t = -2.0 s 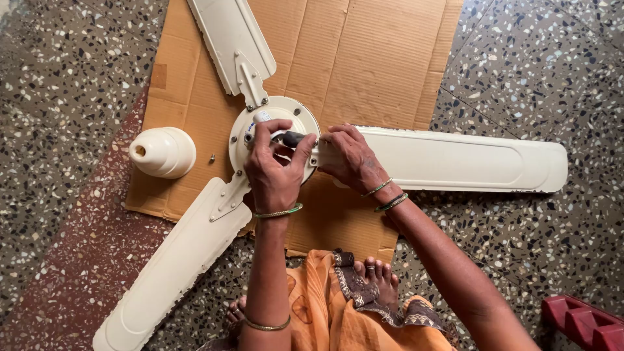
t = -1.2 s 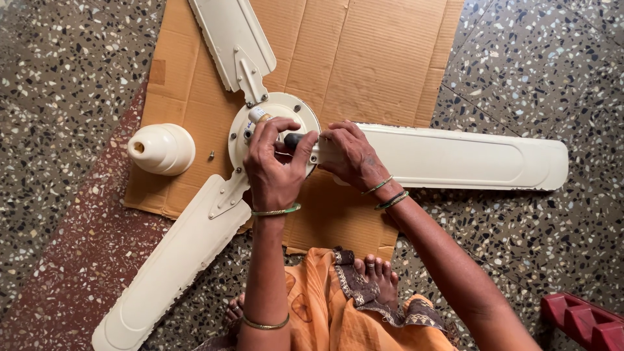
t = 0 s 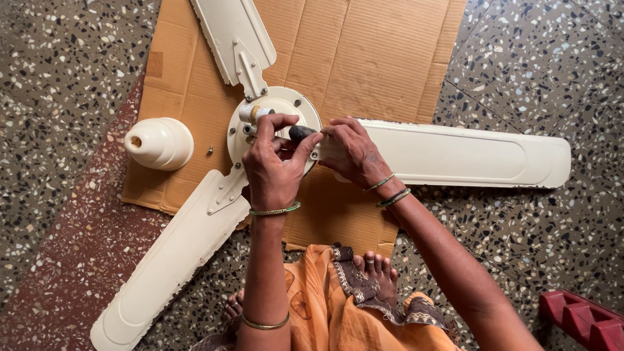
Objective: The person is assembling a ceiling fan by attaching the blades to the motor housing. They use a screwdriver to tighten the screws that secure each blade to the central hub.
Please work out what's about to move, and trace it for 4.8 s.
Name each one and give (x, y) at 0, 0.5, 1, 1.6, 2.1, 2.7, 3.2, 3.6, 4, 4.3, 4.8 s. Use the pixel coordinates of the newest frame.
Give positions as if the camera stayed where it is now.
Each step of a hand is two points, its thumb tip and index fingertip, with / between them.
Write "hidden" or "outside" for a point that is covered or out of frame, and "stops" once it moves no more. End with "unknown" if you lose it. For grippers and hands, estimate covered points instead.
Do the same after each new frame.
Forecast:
black-handled screwdriver: (302, 133) (300, 132) (279, 139) (315, 143) (319, 141) (319, 141) (324, 142) (330, 149) (209, 144) (204, 149) (198, 149)
cream fan blade: (450, 155) (450, 155) (450, 155) (450, 155) (450, 155) (450, 155) (453, 153) (456, 155) (453, 169) (447, 175) (464, 173)
small metal screw: (319, 135) (318, 135) (212, 140) stops
left hand: (317, 135)/(292, 120) (313, 136)/(290, 128) (290, 127)/(274, 123) (323, 140)/(315, 133) (324, 137)/(314, 133) (324, 136)/(315, 131) (326, 137)/(320, 131) (337, 143)/(326, 135) (221, 135)/(208, 137) (210, 149)/(200, 148) (203, 139)/(193, 137)
right hand: (323, 164)/(324, 131) (323, 165)/(325, 131) (324, 165)/(326, 132) (328, 163)/(326, 130) (328, 160)/(327, 131) (327, 161)/(327, 129) (331, 154)/(330, 129) (339, 164)/(334, 135) (347, 173)/(345, 148) (353, 178)/(345, 148) (354, 184)/(342, 151)

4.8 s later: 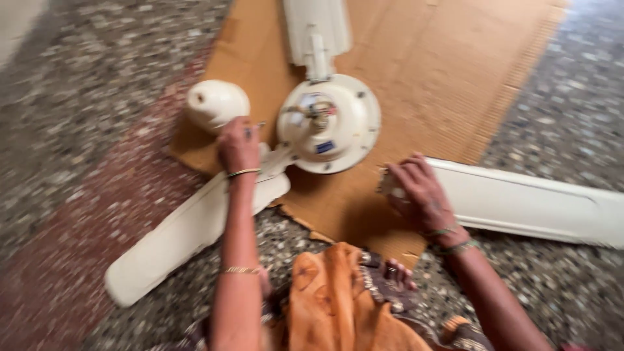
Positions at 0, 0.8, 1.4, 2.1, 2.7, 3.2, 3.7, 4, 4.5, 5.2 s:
black-handled screwdriver: (248, 135) (337, 140) (394, 200) (392, 208) (368, 200) (310, 230) (341, 214) (318, 202) (254, 171) (271, 157)
cream fan blade: (522, 203) (529, 145) (553, 69) (381, 88) stops
left hand: (255, 126)/(247, 122) (357, 134)/(353, 128) (412, 203)/(402, 191) (423, 212)/(414, 191) (394, 219)/(394, 140) (289, 252)/(307, 178) (316, 179)/(300, 152) (318, 169)/(305, 148) (316, 165)/(302, 148) (323, 165)/(305, 143)
right hand: (391, 199)/(389, 165) (418, 235)/(386, 220) (449, 193)/(421, 182) (455, 178)/(430, 161) (402, 214)/(400, 168) (319, 246)/(318, 224) (343, 224)/(342, 201) (324, 212)/(314, 186) (257, 180)/(254, 169) (274, 163)/(271, 148)

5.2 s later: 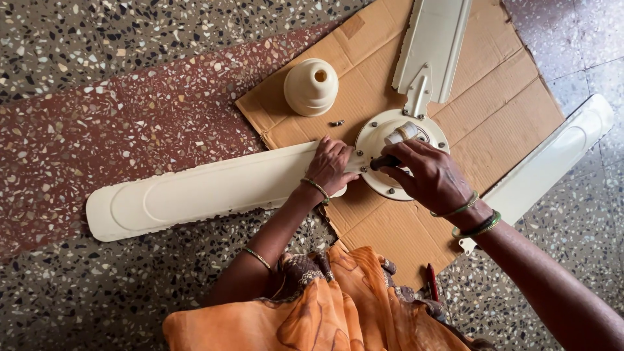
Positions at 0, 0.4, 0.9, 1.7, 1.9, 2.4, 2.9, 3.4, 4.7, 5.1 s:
right hand: (382, 170)/(387, 154) (379, 168)/(383, 153) (378, 169)/(383, 154) (363, 166)/(381, 156) (369, 169)/(384, 155) (374, 169)/(385, 161) (370, 163)/(376, 149) (372, 160)/(392, 151) (374, 169)/(389, 159) (372, 168)/(376, 156)

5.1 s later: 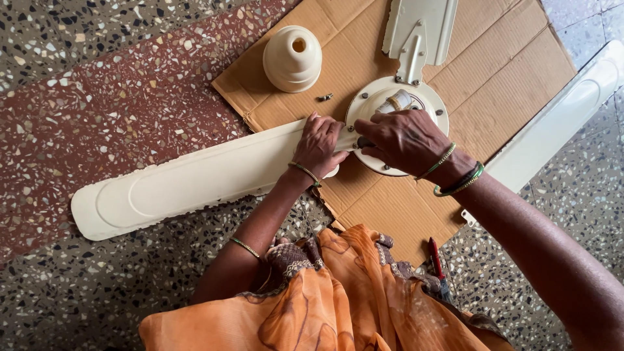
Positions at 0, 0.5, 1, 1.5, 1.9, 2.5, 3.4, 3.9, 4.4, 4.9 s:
black-handled screwdriver: (366, 142) (382, 133) (378, 135) (367, 142) (376, 132) (367, 139) (376, 140) (376, 142) (378, 138) (372, 140)
right hand: (361, 145)/(365, 131) (367, 141)/(381, 138) (372, 144)/(385, 141) (370, 139)/(371, 134) (367, 140)/(385, 129) (358, 137)/(375, 134) (368, 152)/(388, 141) (377, 151)/(387, 150) (378, 147)/(383, 134) (376, 145)/(376, 133)

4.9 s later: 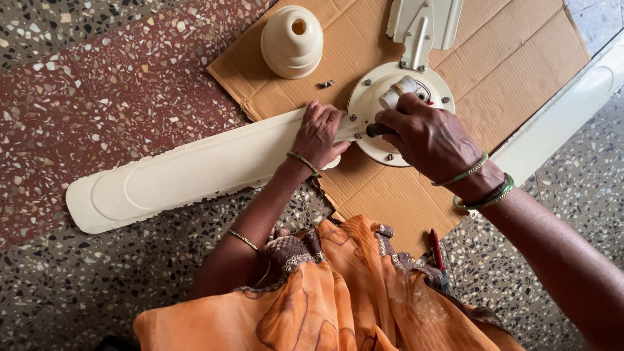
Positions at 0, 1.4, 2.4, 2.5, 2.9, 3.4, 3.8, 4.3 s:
black-handled screwdriver: (378, 129) (372, 125) (368, 126) (377, 121) (375, 118) (373, 113) (377, 129) (377, 122)
right hand: (382, 134)/(382, 121) (364, 124)/(373, 119) (359, 131)/(367, 129) (353, 122)/(375, 126) (365, 105)/(373, 135) (349, 106)/(362, 131) (367, 133)/(383, 124) (374, 137)/(370, 101)

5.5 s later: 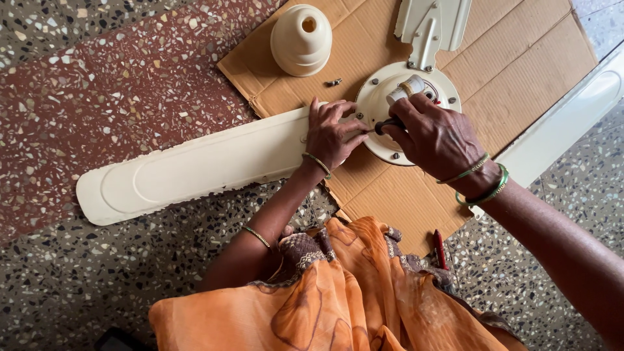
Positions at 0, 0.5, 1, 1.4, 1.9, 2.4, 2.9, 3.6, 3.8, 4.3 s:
right hand: (385, 129)/(397, 113) (385, 131)/(388, 116) (382, 129)/(395, 120) (382, 132)/(394, 112) (385, 127)/(397, 117) (385, 135)/(390, 121) (387, 136)/(385, 126) (388, 123)/(394, 109) (388, 133)/(382, 125) (388, 133)/(384, 127)

